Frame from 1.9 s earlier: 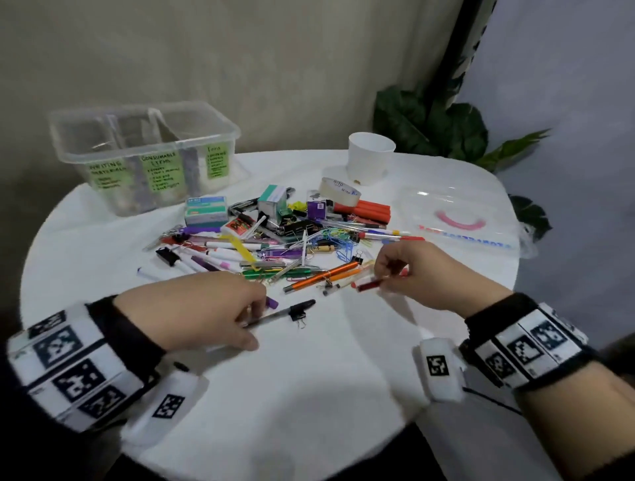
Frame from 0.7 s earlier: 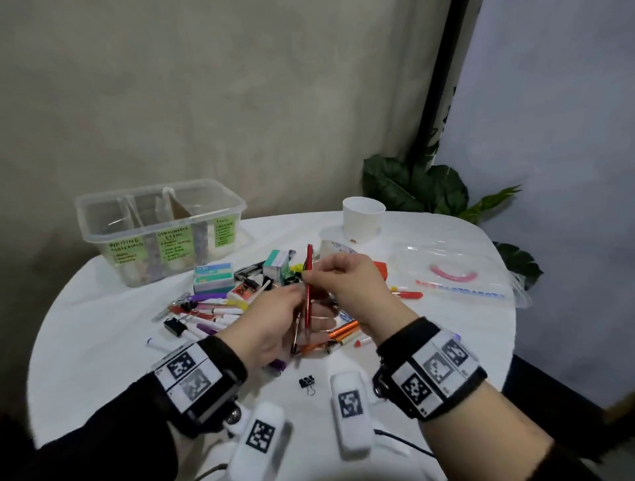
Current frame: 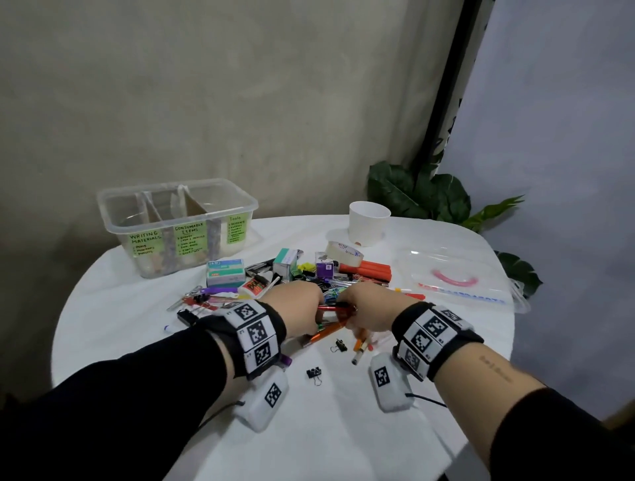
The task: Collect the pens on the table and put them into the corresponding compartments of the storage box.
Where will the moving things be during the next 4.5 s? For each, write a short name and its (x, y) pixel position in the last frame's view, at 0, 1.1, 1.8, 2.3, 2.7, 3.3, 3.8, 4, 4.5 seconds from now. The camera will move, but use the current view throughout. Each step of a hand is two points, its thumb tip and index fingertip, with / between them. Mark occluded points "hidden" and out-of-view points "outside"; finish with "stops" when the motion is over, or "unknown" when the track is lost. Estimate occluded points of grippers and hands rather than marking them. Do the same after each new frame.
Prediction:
bunch of red, green and orange pens: hidden (373, 297) (381, 262) (381, 275) (366, 280) (348, 216) (224, 170) (217, 171) (126, 189)
left hand: (311, 322)/(314, 319) (379, 321)/(361, 316) (396, 271)/(380, 287) (377, 290)/(375, 281) (351, 285)/(357, 272) (367, 222)/(365, 227) (240, 153)/(241, 161) (233, 164)/(233, 164) (148, 203)/(148, 204)
right hand: (353, 322)/(347, 324) (409, 336)/(397, 327) (390, 294)/(392, 292) (413, 296)/(404, 289) (404, 297)/(407, 295) (374, 234)/(373, 232) (276, 205)/(245, 237) (228, 185)/(201, 182) (200, 223)/(193, 219)

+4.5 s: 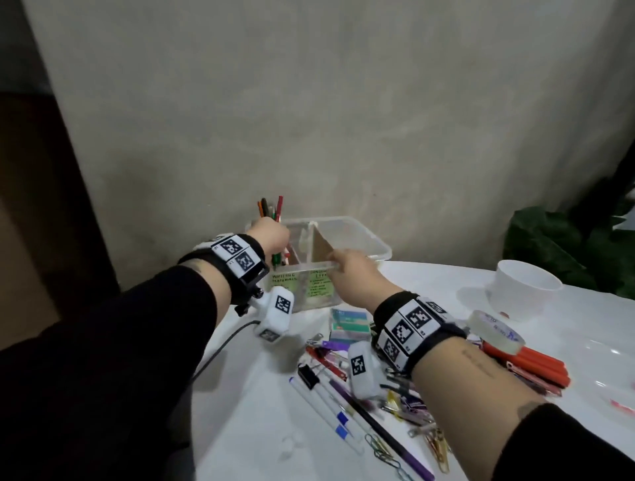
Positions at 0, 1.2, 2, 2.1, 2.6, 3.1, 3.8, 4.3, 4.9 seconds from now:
purple pen: (381, 430) (381, 430) (374, 371) (382, 349) (450, 304) (463, 304) (481, 305) (484, 305) (456, 280)
bunch of white markers: (325, 407) (340, 427) (354, 399) (358, 379) (368, 380) (369, 370) (384, 374) (388, 387) (401, 317)
left hand: (288, 243)/(286, 241) (326, 433)/(330, 419) (342, 425)/(340, 405) (358, 397)/(354, 383) (351, 390)/(352, 383) (368, 383)/(357, 372) (375, 392)/(369, 379) (376, 403)/(361, 387) (457, 319)/(433, 323)
right hand: (334, 271)/(325, 264) (398, 443)/(401, 429) (371, 399)/(389, 395) (377, 380)/(394, 383) (434, 298)/(434, 308) (422, 384)/(416, 366) (449, 308)/(455, 316) (471, 295)/(468, 312) (443, 254)/(426, 286)

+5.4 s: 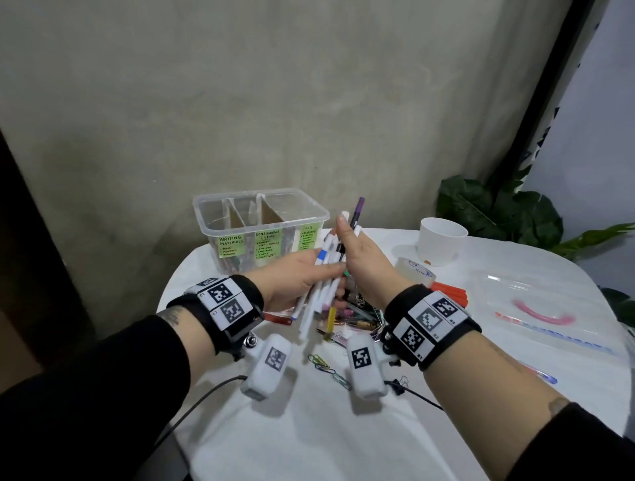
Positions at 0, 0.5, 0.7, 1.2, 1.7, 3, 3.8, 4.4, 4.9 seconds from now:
bunch of white markers: (325, 270) (317, 220) (288, 208) hidden hidden hidden hidden hidden hidden
pink pen: hidden hidden hidden (289, 311) (289, 311) (336, 248) (354, 292) (326, 239) (340, 257)
gold and green pens: hidden hidden hidden hidden hidden (370, 326) (378, 292) (384, 267) (394, 249)
left hand: (344, 263)/(344, 274) (333, 226)/(333, 223) (303, 211)/(304, 208) unknown
right hand: (339, 213)/(319, 235) (327, 240)/(300, 236) (306, 225)/(285, 228) (276, 241)/(269, 224) (277, 244)/(268, 217) (405, 324)/(409, 310) (379, 333)/(376, 326) (376, 267)/(378, 277) (373, 249)/(373, 246)

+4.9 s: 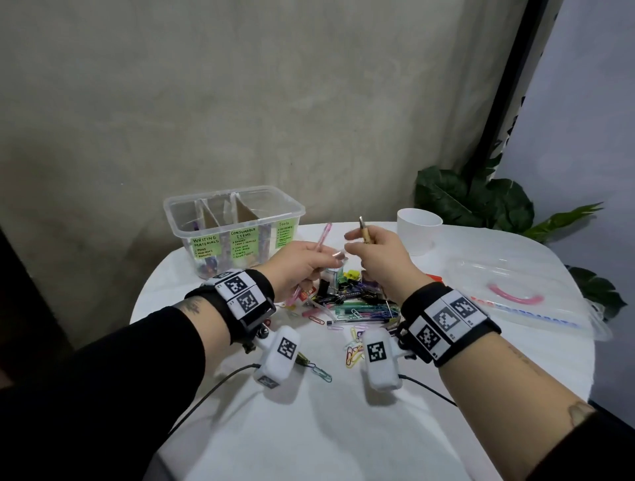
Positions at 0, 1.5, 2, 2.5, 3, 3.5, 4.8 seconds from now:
pink pen: (316, 252) (340, 303) (342, 301) (325, 291) (308, 280) (289, 300) hidden
gold and green pens: (368, 241) hidden hidden (389, 250) (363, 261) (313, 293) hidden
left hand: (339, 263)/(341, 260) (335, 334)/(323, 323) (331, 329)/(329, 321) (342, 317)/(335, 315) (323, 273)/(327, 282) (328, 278)/(327, 294) unknown
right hand: (348, 242)/(347, 239) (357, 313)/(364, 307) (364, 301)/(362, 305) (382, 242)/(384, 242) (361, 251)/(362, 248) (321, 293)/(303, 284) (252, 238)/(241, 218)

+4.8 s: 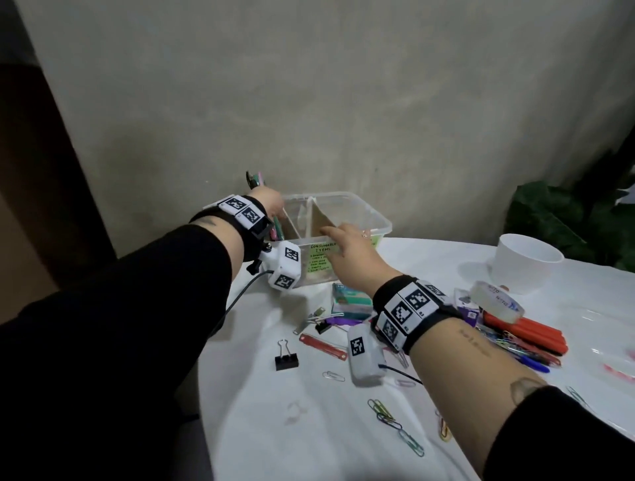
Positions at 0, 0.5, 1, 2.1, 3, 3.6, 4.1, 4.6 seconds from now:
black pen with silver tip: hidden hidden hidden hidden (527, 378) (622, 376) outside outside
right hand: (332, 253)/(322, 229) (392, 243)/(372, 236) (467, 358)/(444, 315) (512, 322)/(513, 325) (554, 390)/(557, 384) (629, 406)/(604, 379) outside outside

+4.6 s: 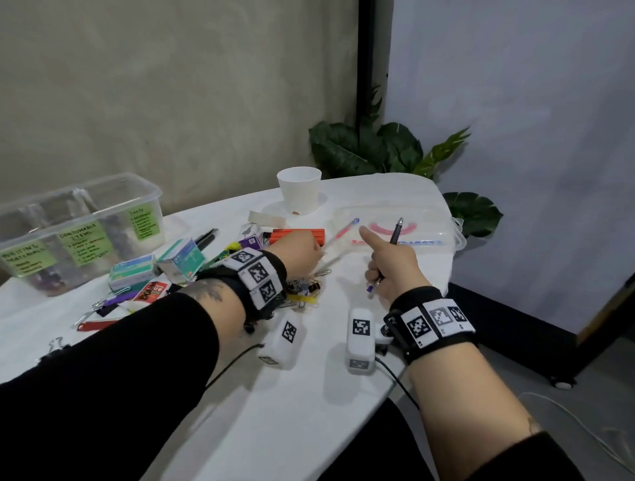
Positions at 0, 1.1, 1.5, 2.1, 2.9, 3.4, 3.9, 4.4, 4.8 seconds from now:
bunch of blue and black pens: hidden (336, 254) (334, 254) (314, 265) (295, 272) (308, 251) (309, 257) (311, 265) (308, 265)
short orange pencil: (280, 318) (280, 318) (280, 318) (280, 318) hidden hidden (304, 269) hidden hidden
left hand: (319, 252)/(316, 262) (311, 252)/(304, 259) (288, 297)/(286, 281) (203, 256)/(207, 250) (259, 264)/(258, 271) (278, 267)/(280, 269) (250, 302)/(249, 301) (213, 291)/(219, 291) (234, 307)/(225, 306)
right hand: (359, 232)/(370, 245) (313, 241)/(316, 252) (322, 234)/(320, 248) (298, 283)/(303, 278) (286, 295)/(289, 295) (277, 248)/(280, 253) (288, 244)/(288, 259) (288, 257)/(294, 258) (283, 256)/(295, 260)

